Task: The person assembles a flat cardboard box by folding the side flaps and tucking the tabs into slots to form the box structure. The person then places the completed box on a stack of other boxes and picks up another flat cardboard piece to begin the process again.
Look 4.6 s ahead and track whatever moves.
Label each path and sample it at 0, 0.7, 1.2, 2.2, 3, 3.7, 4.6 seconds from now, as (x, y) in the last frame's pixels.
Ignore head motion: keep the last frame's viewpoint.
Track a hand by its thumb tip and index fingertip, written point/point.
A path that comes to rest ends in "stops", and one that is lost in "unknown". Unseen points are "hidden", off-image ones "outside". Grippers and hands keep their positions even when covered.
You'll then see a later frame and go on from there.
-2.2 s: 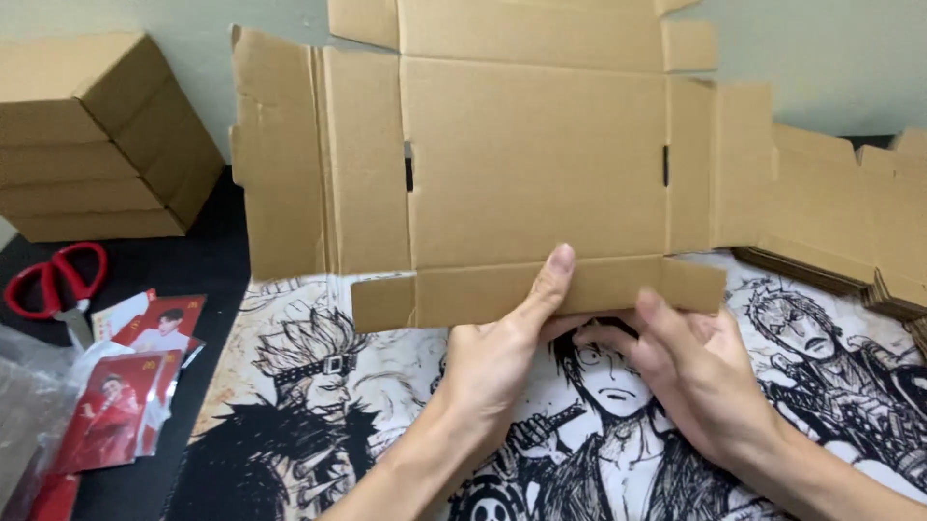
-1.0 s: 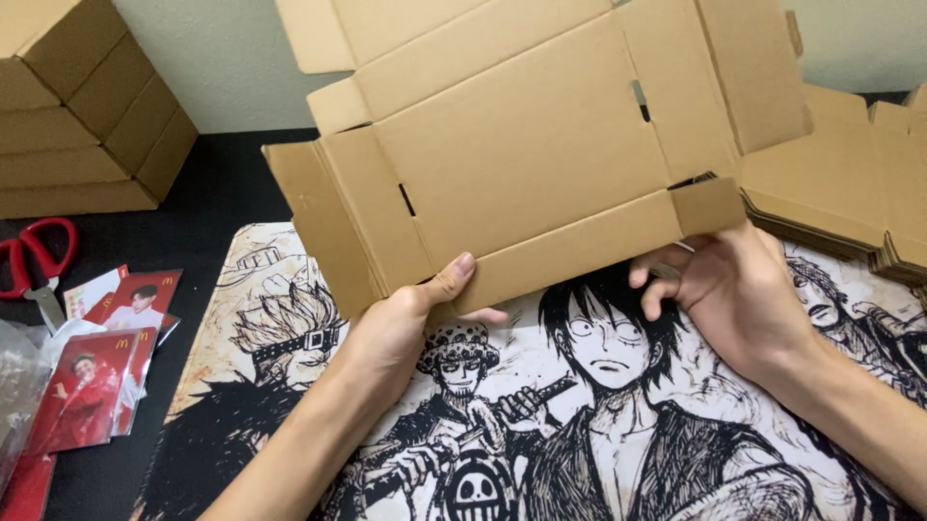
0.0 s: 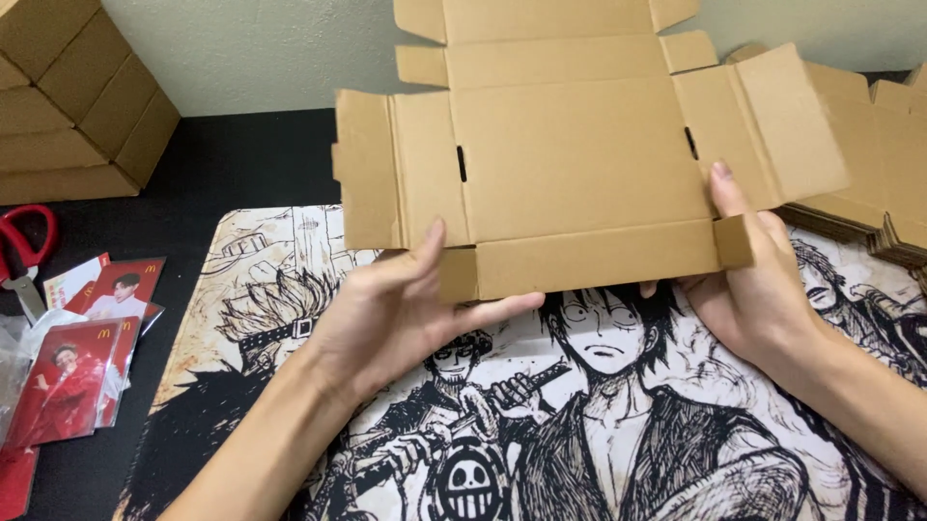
foldable brown cardboard box: (572, 137) (547, 150) (528, 143) (536, 153) (519, 158) (516, 191) (518, 225)
left hand: (449, 239)/(400, 283) (487, 250)/(502, 285) (461, 240)/(480, 253) (439, 224)/(435, 180) (394, 203)/(407, 178) (410, 226)/(420, 224) (415, 205)/(423, 214)
right hand: (711, 167)/(672, 185) (709, 181)/(679, 169) (655, 227)/(703, 131) (633, 240)/(653, 166) (627, 258)/(628, 180) (650, 220)/(635, 204) (656, 209)/(644, 171)

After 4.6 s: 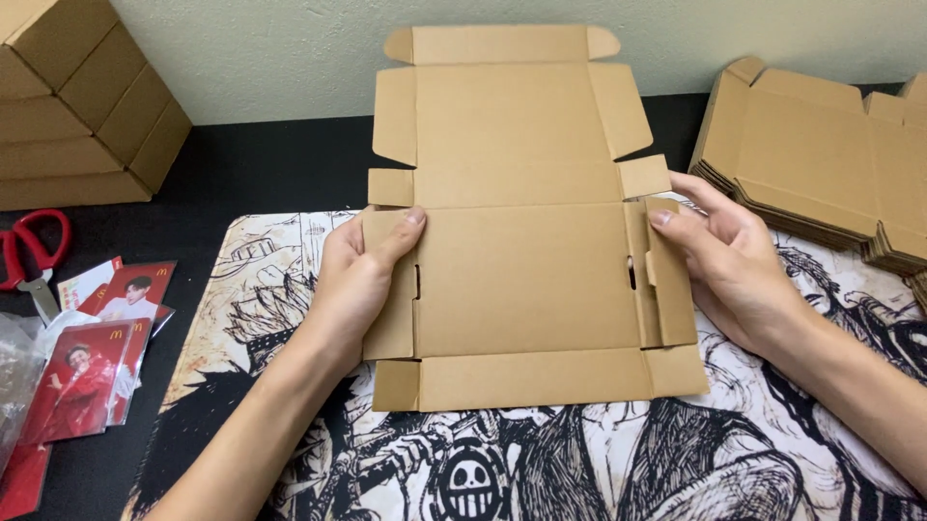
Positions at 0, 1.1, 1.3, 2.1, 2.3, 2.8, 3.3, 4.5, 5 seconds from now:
foldable brown cardboard box: (521, 232) (531, 235) (528, 234) (533, 237) (533, 241) (537, 251) stops
left hand: (421, 211)/(429, 220) (432, 214)/(423, 229) (430, 217)/(428, 222) (438, 228)/(441, 213) (437, 229)/(443, 216) (442, 233)/(446, 221) (438, 230)/(440, 222) stops
right hand: (657, 217)/(645, 179) (644, 226)/(649, 174) (644, 226)/(646, 171) (641, 234)/(629, 162) (640, 232)/(637, 163) (665, 198)/(640, 191) (662, 197)/(633, 190) (554, 446)/(499, 417) outside

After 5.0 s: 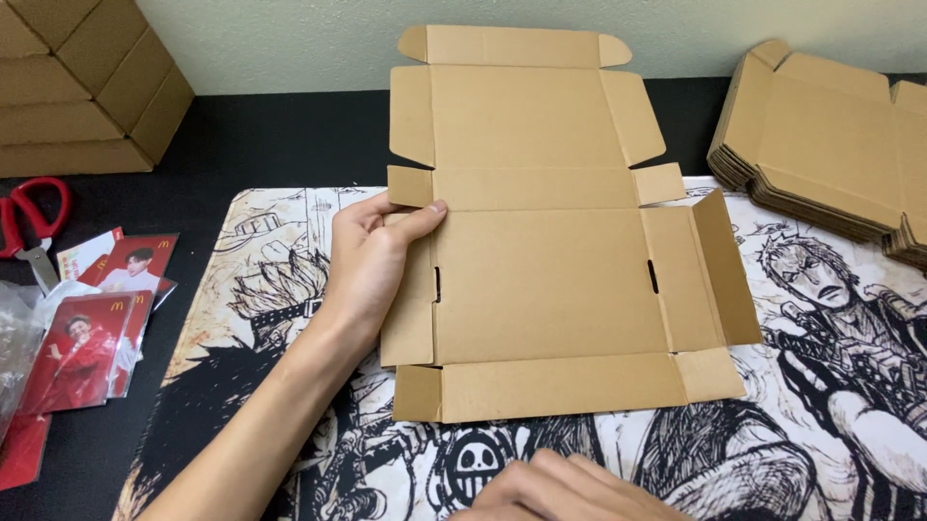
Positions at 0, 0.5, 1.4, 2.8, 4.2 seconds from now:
right hand: outside outside/(490, 516) outside outside/(529, 513) outside

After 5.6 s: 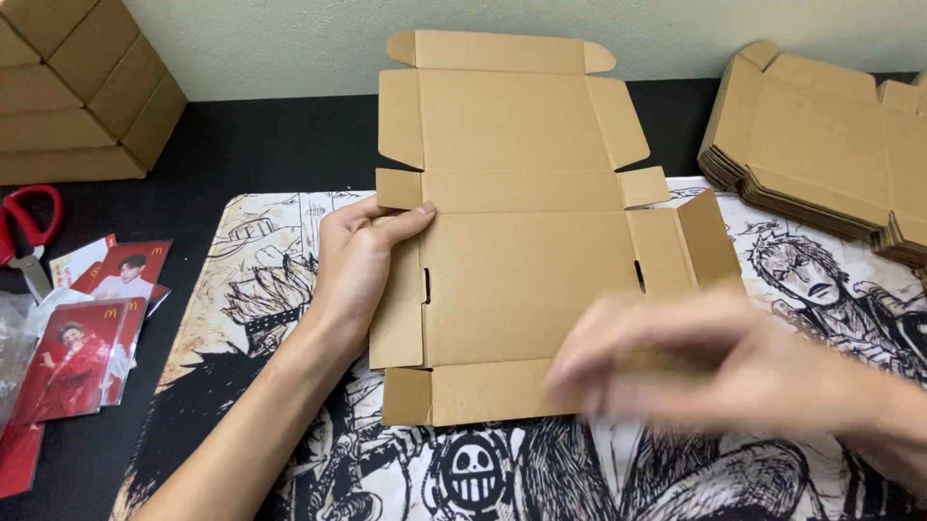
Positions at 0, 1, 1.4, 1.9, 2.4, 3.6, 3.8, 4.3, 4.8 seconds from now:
foldable brown cardboard box: (529, 239) (530, 204) (536, 224) (521, 244) (552, 296) (556, 316) stops
left hand: (433, 210)/(428, 218) (472, 165)/(455, 152) (441, 155)/(433, 147) (424, 138)/(428, 117) (460, 202)/(410, 135) (433, 155)/(431, 137) (433, 155)/(431, 137) (428, 160)/(435, 97) (418, 129)/(414, 111)
right hand: (627, 379)/(568, 378) (626, 132)/(647, 98) (644, 131)/(636, 89) (618, 130)/(607, 139) (646, 122)/(640, 109) (629, 164)/(611, 102) (632, 163)/(616, 95) (629, 153)/(634, 91) (622, 154)/(627, 89)

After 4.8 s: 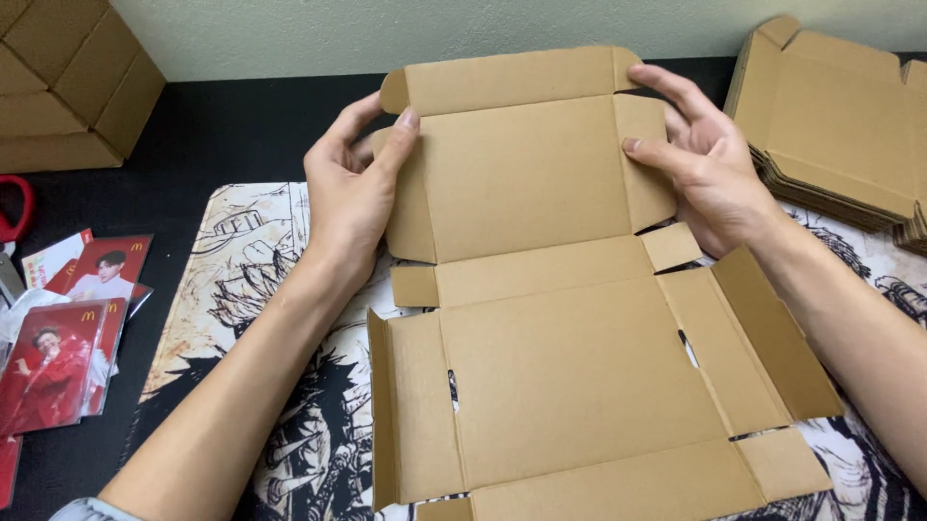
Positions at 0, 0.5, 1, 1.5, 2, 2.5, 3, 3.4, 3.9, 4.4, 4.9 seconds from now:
foldable brown cardboard box: (558, 311) (546, 299) (543, 258) (573, 259) (566, 258) (547, 241) (558, 234) (511, 188) (491, 123) (560, 141) (535, 148)
left hand: (409, 117)/(406, 96) (406, 137)/(385, 100) (379, 110)/(368, 121) (480, 211)/(493, 221) (507, 221)/(502, 205) (426, 146)/(420, 212) (494, 242)/(471, 260) (428, 131)/(389, 131) (440, 141)/(433, 122) (508, 219)/(436, 90) (486, 184)/(448, 93)
right hand: (628, 143)/(633, 71) (630, 128)/(618, 86) (548, 210)/(544, 174) (565, 208)/(561, 206) (584, 197)/(586, 180) (582, 189)/(576, 180) (589, 188)/(586, 180) (597, 158)/(583, 144) (602, 179)/(634, 117) (590, 226)/(591, 167) (597, 203)/(606, 133)

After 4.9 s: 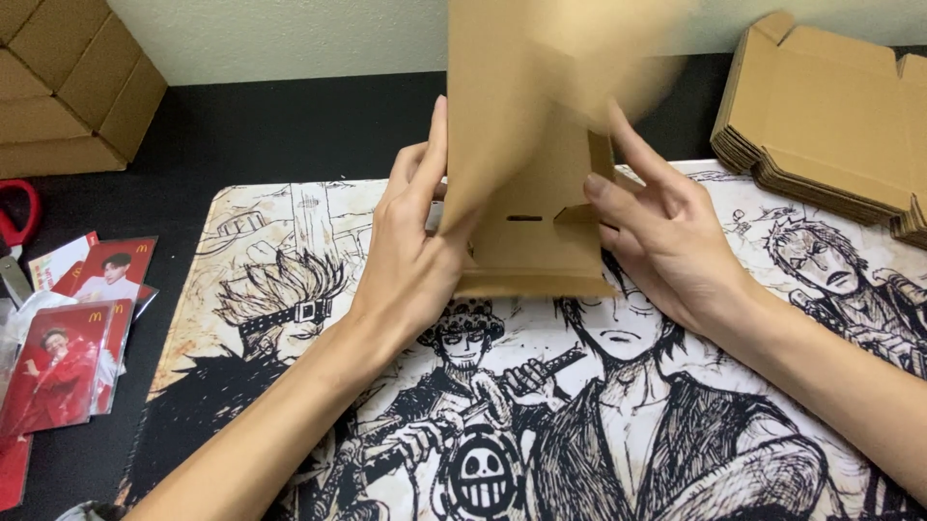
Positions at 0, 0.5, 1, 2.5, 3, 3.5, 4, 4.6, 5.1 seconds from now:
foldable brown cardboard box: (529, 145) (479, 115) (487, 106) (518, 88) (571, 128) (512, 121) (521, 121) (551, 124) (504, 106)
left hand: (478, 181)/(440, 90) (428, 149)/(440, 147) (418, 148)/(459, 179) (468, 168)/(477, 148) (504, 204)/(469, 111) (499, 219)/(497, 233) (511, 213)/(522, 243) (501, 176)/(469, 149) (415, 131)/(424, 132)
right hand: (592, 199)/(601, 129) (577, 213)/(606, 95) (602, 228)/(534, 240) (610, 171)/(641, 94) (561, 228)/(581, 147) (513, 291)/(520, 233) (526, 283)/(545, 207) (522, 302)/(523, 233) outside/(418, 480)

